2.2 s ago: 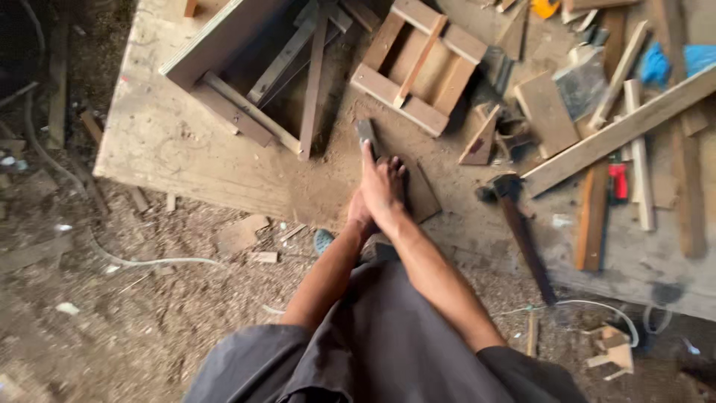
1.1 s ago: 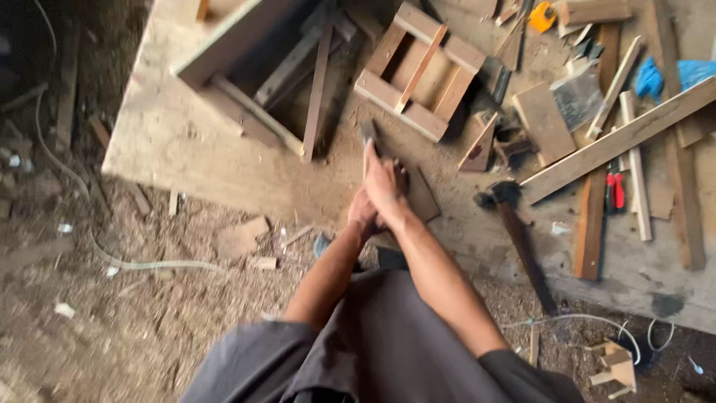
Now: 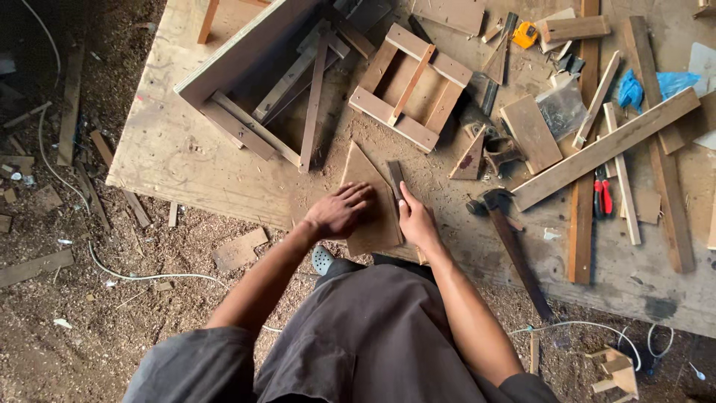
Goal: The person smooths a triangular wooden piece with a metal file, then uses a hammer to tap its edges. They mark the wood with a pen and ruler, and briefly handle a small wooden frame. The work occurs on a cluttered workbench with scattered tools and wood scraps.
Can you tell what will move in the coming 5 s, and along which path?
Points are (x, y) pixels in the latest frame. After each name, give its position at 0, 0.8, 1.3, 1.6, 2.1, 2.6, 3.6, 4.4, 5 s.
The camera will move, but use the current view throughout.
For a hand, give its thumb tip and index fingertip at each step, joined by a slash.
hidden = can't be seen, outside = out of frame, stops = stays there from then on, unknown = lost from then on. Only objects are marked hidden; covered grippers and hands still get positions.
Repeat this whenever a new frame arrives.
pointed wooden board: (369, 204) (374, 202) (371, 201) (366, 201) (351, 219) (343, 222) (352, 196) (360, 202) (358, 206)
wood-handled metal chisel: (407, 209) (402, 206) (404, 200) (406, 197) (400, 210) (398, 209) (418, 205) (434, 211) (433, 212)
left hand: (354, 219)/(369, 193) (374, 191)/(340, 180) (361, 172)/(353, 156) (363, 180)/(356, 175) (378, 199)/(373, 204) (373, 199)/(367, 197) (351, 178)/(337, 166) (387, 187)/(371, 150) (387, 184)/(368, 155)
right hand: (401, 200)/(402, 178) (396, 199)/(396, 177) (399, 190)/(399, 170) (404, 188)/(404, 168) (396, 193)/(392, 179) (396, 188)/(389, 178) (414, 198)/(421, 176) (432, 215)/(434, 194) (434, 213)/(435, 197)

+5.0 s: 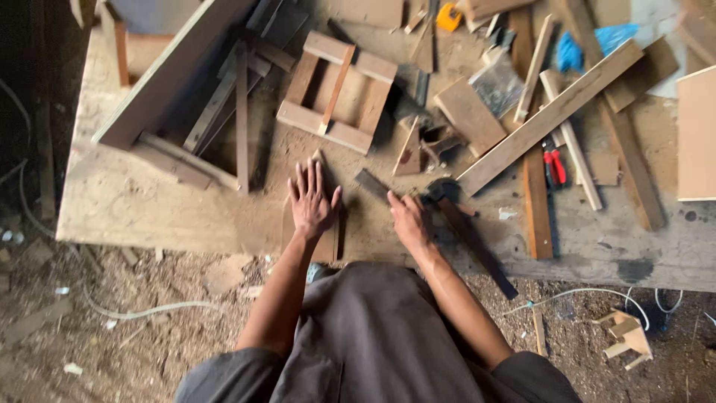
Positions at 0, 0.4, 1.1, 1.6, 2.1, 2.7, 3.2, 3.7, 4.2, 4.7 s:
pointed wooden board: (314, 213) (317, 209) (323, 196) (317, 207) (316, 213) (330, 226) stops
left hand: (340, 186)/(316, 159) (335, 187)/(316, 162) (342, 180)/(327, 153) (342, 189)/(324, 162) (343, 196)/(328, 172) (331, 180)/(330, 168) stops
right hand: (393, 208)/(391, 191) (399, 191)/(400, 181) (500, 52)/(502, 59) (481, 52)/(488, 51) (350, 165)/(350, 161) (337, 171)/(334, 162) (341, 184)/(343, 179) (338, 213)/(341, 187) (346, 204)/(351, 185) (384, 206)/(395, 190)

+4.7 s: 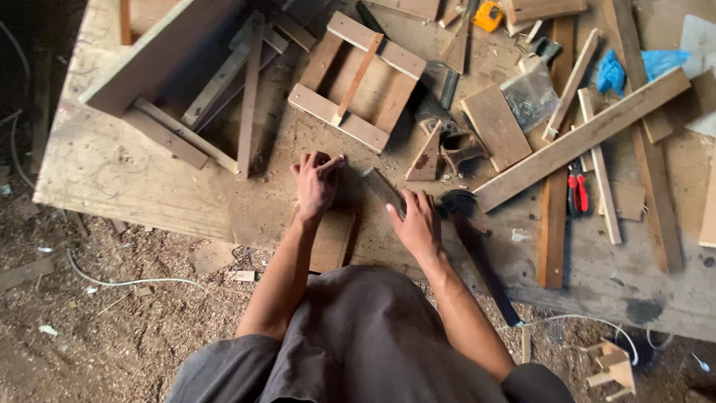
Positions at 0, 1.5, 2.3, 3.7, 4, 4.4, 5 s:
claw hammer: (479, 253) (385, 183) (403, 211) (428, 169) (438, 154) (422, 167) (400, 85)
left hand: (336, 169)/(339, 158) (329, 169)/(336, 154) (351, 197)/(309, 168) (348, 202)/(336, 178) (349, 203)/(337, 178) (346, 204)/(335, 179) (342, 202)/(329, 176)
right hand: (390, 208)/(403, 192) (360, 165)/(363, 156) (382, 205)/(401, 202) (386, 164)/(385, 166) (392, 158)/(397, 159) (397, 159)/(393, 142) (370, 103)/(365, 108)

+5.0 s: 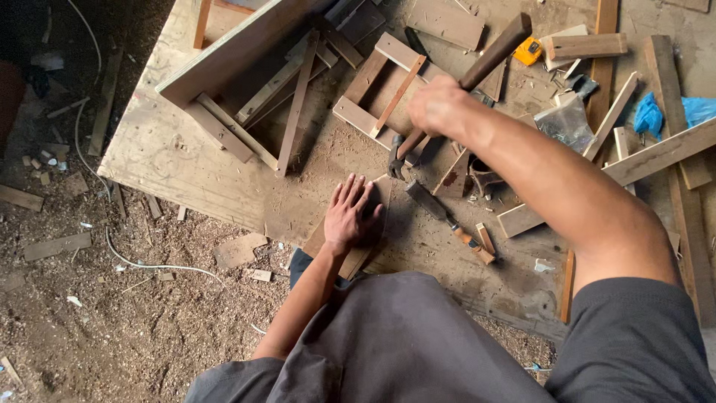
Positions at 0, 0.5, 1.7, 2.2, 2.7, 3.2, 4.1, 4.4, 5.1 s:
pointed wooden board: (352, 229) (337, 215) (348, 200) (382, 192) (380, 189) (368, 188) (346, 205) (349, 209) (357, 204)
claw hammer: (451, 98) (459, 89) (446, 121) (456, 199) (460, 224) (465, 236) (445, 228) (446, 248) (455, 280)
small square wooden frame: (396, 96) (396, 96) (396, 96) (396, 96) (396, 96) (390, 120) (390, 171) stops
left hand: (378, 207)/(368, 180) (357, 178)/(348, 155) (347, 151)/(338, 168) (346, 149)/(347, 163) (361, 141)/(358, 144) (385, 136)/(383, 135) (351, 158)/(339, 138) (351, 181)/(344, 156) (364, 211)/(379, 199)
right hand: (417, 114)/(412, 118) (448, 113)/(442, 113) (421, 131)/(428, 140) (426, 180)/(444, 184) (445, 212)/(455, 223) (455, 234)/(462, 248) (435, 228)/(442, 243) (426, 236)/(438, 243) (423, 260)/(442, 264)

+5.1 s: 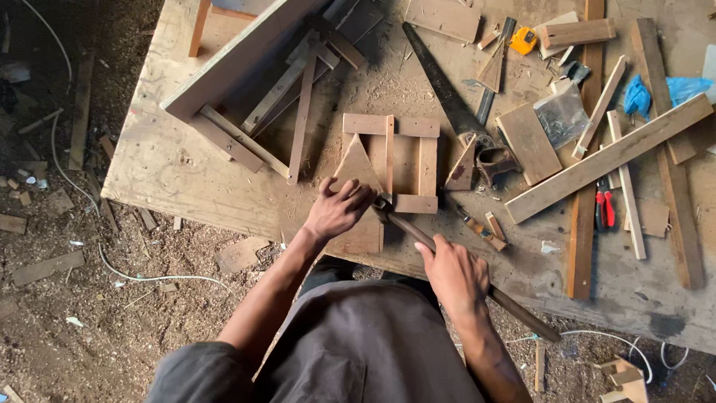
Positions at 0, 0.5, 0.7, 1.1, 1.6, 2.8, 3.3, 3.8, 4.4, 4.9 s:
pointed wooden board: (354, 199) (344, 200) (344, 207) (345, 225) (345, 229) stops
claw hammer: (453, 263) (428, 223) (406, 207) (403, 171) (411, 172) (418, 217) (411, 224) stops
small square wooden frame: (389, 163) (389, 163) (378, 162) (377, 110) (368, 100) stops
left hand: (361, 206)/(375, 193) (328, 162)/(323, 155) (333, 167)/(332, 165) (340, 185)/(338, 182) (348, 182)/(346, 176) (354, 184)/(359, 178) (352, 186)/(361, 175) (351, 188)/(359, 180) (350, 187)/(358, 176) (356, 203)/(349, 186)
right hand: (421, 246)/(439, 249) (404, 221)/(420, 226) (387, 215)/(404, 220) (391, 163)/(406, 165) (397, 168)/(405, 176) (404, 213)/(411, 225) (398, 213)/(409, 217) stops

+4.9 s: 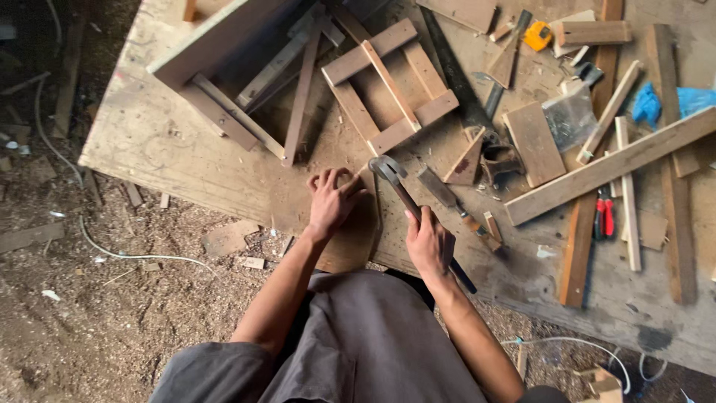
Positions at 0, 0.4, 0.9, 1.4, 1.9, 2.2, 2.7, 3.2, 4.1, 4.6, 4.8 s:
pointed wooden board: (350, 224) (349, 225) (350, 223) (349, 223) (354, 222) (362, 183) (355, 190) (365, 194) stops
claw hammer: (417, 218) (416, 208) (419, 219) (424, 218) (433, 229) (438, 223) (435, 205) (418, 182) (424, 178) stops
left hand: (364, 194)/(357, 176) (363, 194)/(357, 179) (362, 194)/(357, 178) (383, 212)/(346, 174) (388, 200)/(358, 173) (385, 151)/(353, 111) (384, 163)/(365, 132) stops
right hand: (408, 210)/(417, 213) (411, 206)/(415, 212) (409, 213)/(414, 216) (417, 211)/(425, 217) (425, 226)/(433, 234) (431, 221)/(437, 232) (427, 202)/(434, 209) (411, 174)/(425, 171) (416, 170)/(421, 177) (414, 161)/(424, 169) (415, 168)/(419, 175)

